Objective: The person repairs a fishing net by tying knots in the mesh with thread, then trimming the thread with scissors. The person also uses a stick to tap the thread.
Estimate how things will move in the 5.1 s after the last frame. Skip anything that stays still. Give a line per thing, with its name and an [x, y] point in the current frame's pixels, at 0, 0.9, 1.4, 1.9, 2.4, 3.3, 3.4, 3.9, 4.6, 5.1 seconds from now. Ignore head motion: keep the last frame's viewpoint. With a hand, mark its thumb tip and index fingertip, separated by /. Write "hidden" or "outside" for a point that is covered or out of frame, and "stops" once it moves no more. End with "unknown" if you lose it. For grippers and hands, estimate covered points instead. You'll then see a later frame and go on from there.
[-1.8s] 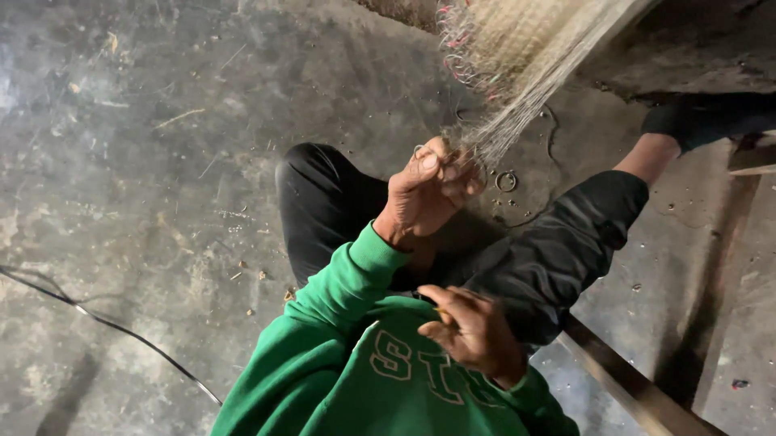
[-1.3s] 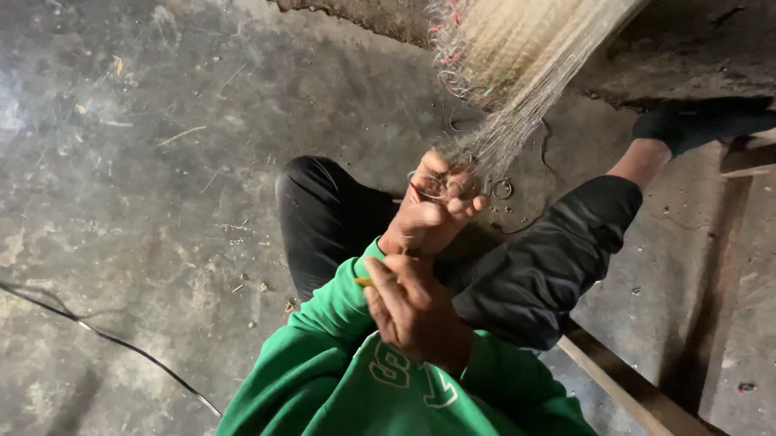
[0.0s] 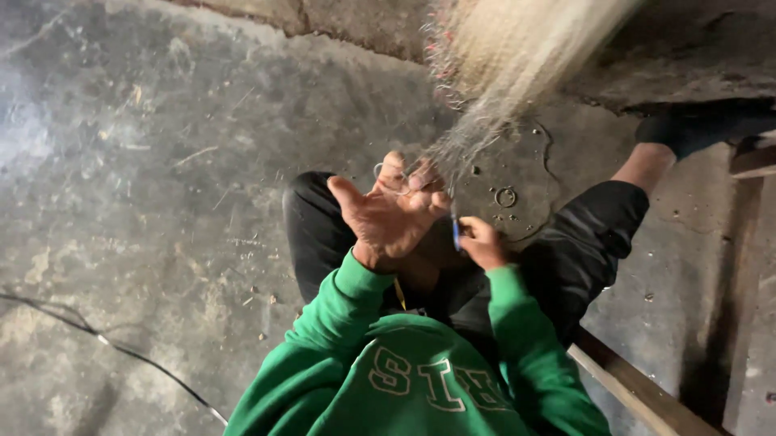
pale fishing net with metal rings: [509, 63] [496, 69] [497, 70] [500, 69] [499, 69] [504, 68] [508, 67] [519, 73] [539, 55] [554, 46]
blue-handled scissors: [455, 225] [440, 257] [442, 251] [442, 252] [448, 248] [466, 223] [460, 234] [452, 222] stops
left hand: [326, 182]/[401, 161] [327, 186]/[408, 165] [328, 185]/[410, 165] [327, 183]/[406, 165] [326, 185]/[404, 169] [383, 173]/[414, 174] [400, 169]/[422, 176] [376, 163]/[398, 167] [371, 159]/[394, 169] [422, 165]/[459, 181]
right hand: [457, 241]/[457, 220] [460, 301]/[418, 265] [459, 293]/[423, 260] [460, 296]/[424, 263] [459, 289]/[430, 256] [464, 236]/[470, 221] [462, 234]/[459, 224] [536, 167]/[496, 150] [598, 188]/[586, 193] [517, 192]/[524, 185]

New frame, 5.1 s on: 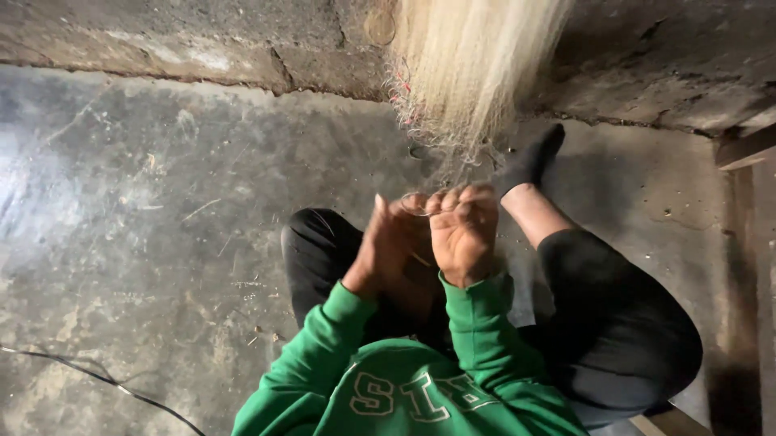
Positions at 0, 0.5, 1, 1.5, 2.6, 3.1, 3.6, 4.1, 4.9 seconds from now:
pale fishing net with metal rings: [470, 75] [478, 76] [466, 81] [458, 99] [451, 110] [442, 102] [440, 98] [438, 95] [441, 107]
left hand: [380, 192]/[415, 202] [419, 197]/[449, 202] [360, 185]/[377, 188] [369, 173]/[383, 179] [405, 209]/[393, 208] [406, 214]/[408, 223] [401, 232]/[415, 237] [342, 213]/[354, 223] [316, 193]/[332, 204]
right hand: [460, 207]/[466, 199] [430, 231]/[438, 230] [454, 188]/[426, 196] [536, 206]/[526, 199] [512, 242]/[503, 237] [441, 238]/[427, 248] [397, 226]/[392, 221] [439, 179]/[404, 184] [601, 244]/[586, 217]

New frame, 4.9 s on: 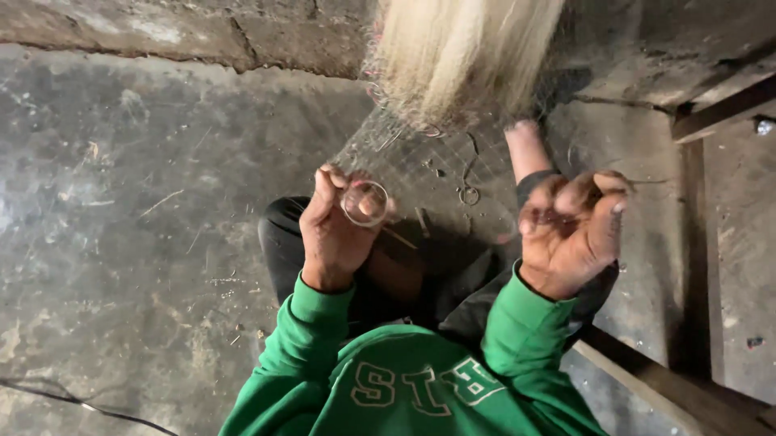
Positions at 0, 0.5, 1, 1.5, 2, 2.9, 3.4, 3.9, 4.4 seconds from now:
pale fishing net with metal rings: [461, 75] [466, 83] [458, 73] [459, 77] [452, 79] [454, 95] [463, 79] [475, 70] [460, 71]
left hand: [321, 175]/[341, 185] [338, 151]/[357, 159] [426, 222]/[482, 220] [385, 207]/[405, 205] [339, 197]/[362, 204] [318, 180]/[341, 174] [324, 188]/[342, 176] [376, 199]/[386, 188] [434, 230]/[476, 228]
right hand: [619, 213]/[607, 187] [566, 222]/[561, 209] [452, 224]/[454, 216] [426, 241]/[430, 233] [461, 191]/[418, 196] [560, 218]/[550, 192] [608, 227]/[593, 193] [626, 245]/[620, 223] [484, 264]/[472, 240]

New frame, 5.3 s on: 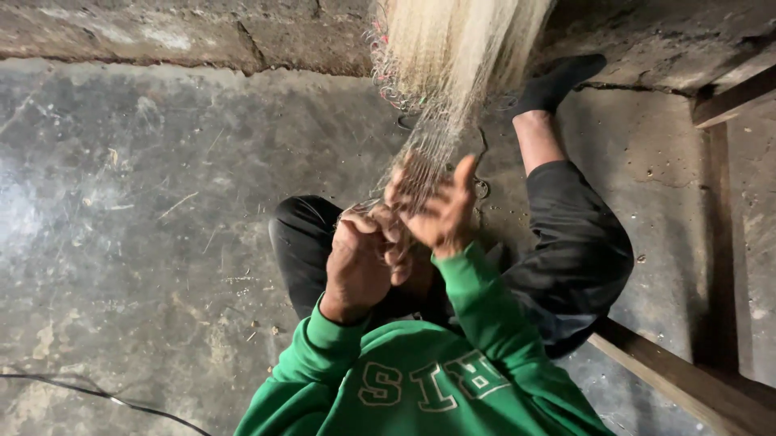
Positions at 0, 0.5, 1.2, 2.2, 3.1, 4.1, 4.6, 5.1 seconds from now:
pale fishing net with metal rings: [451, 70] [459, 77] [465, 68] [452, 76] [470, 87] [465, 92] [475, 96] [459, 61]
left hand: [343, 229]/[368, 229] [311, 176]/[336, 190] [351, 172]/[376, 176] [319, 216]/[336, 217] [375, 191]/[373, 189] [407, 209]/[407, 195] [408, 218]/[414, 200] [416, 216]/[420, 197]
right hand: [471, 165]/[411, 155] [615, 196]/[597, 181] [534, 233]/[513, 210] [437, 192]/[410, 213] [619, 216]/[604, 198] [573, 212]/[564, 216] [581, 230]/[573, 226] [466, 230]/[469, 230]

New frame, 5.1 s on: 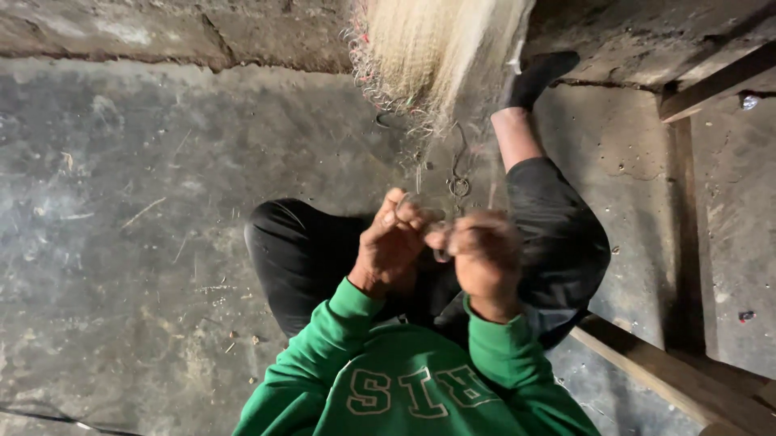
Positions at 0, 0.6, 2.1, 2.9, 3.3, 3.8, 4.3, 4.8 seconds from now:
pale fishing net with metal rings: [439, 61] [432, 70] [431, 73] [426, 72] [422, 73] [428, 74] [414, 72] [419, 71]
left hand: [399, 219]/[403, 200] [410, 192]/[397, 162] [337, 215]/[354, 205] [363, 205]/[405, 211] [379, 190]/[413, 182] [336, 179]/[363, 174] [279, 198]/[307, 196] [231, 158]/[250, 148]
right hand: [451, 233]/[454, 233] [315, 268]/[325, 201] [632, 169]/[582, 139] [446, 234]/[447, 230] [426, 227]/[436, 200] [420, 209]/[416, 205] [492, 91]/[425, 86] [603, 157]/[608, 153]

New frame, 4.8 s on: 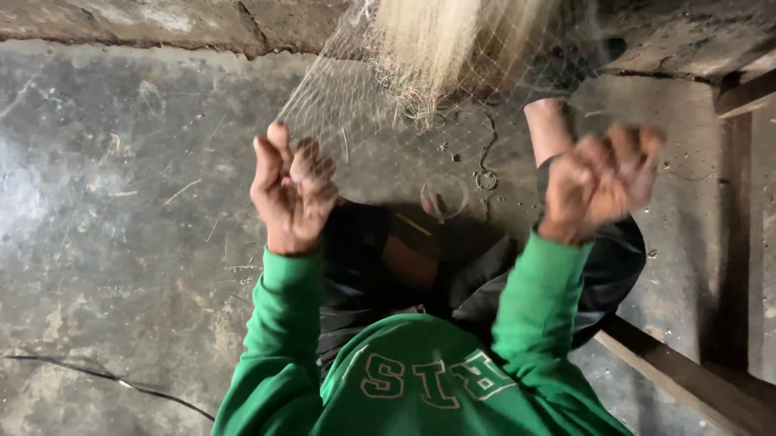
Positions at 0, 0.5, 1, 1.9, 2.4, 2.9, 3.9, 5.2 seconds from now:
pale fishing net with metal rings: [451, 58] [470, 67] [473, 59] [457, 57] [450, 61] [469, 71] [468, 76] [465, 89]
left hand: [261, 143]/[279, 135] [305, 125]/[327, 113] [401, 201]/[459, 203] [285, 205]/[307, 208] [278, 149]/[293, 158] [329, 133]/[346, 138] [320, 143]/[337, 150] [444, 205]/[461, 204]
right hand: [649, 154]/[655, 149] [580, 222]/[584, 195] [456, 226]/[463, 213] [485, 112]/[424, 101] [637, 151]/[633, 143] [575, 199]/[570, 184] [618, 208]/[611, 188] [592, 238]/[598, 195]

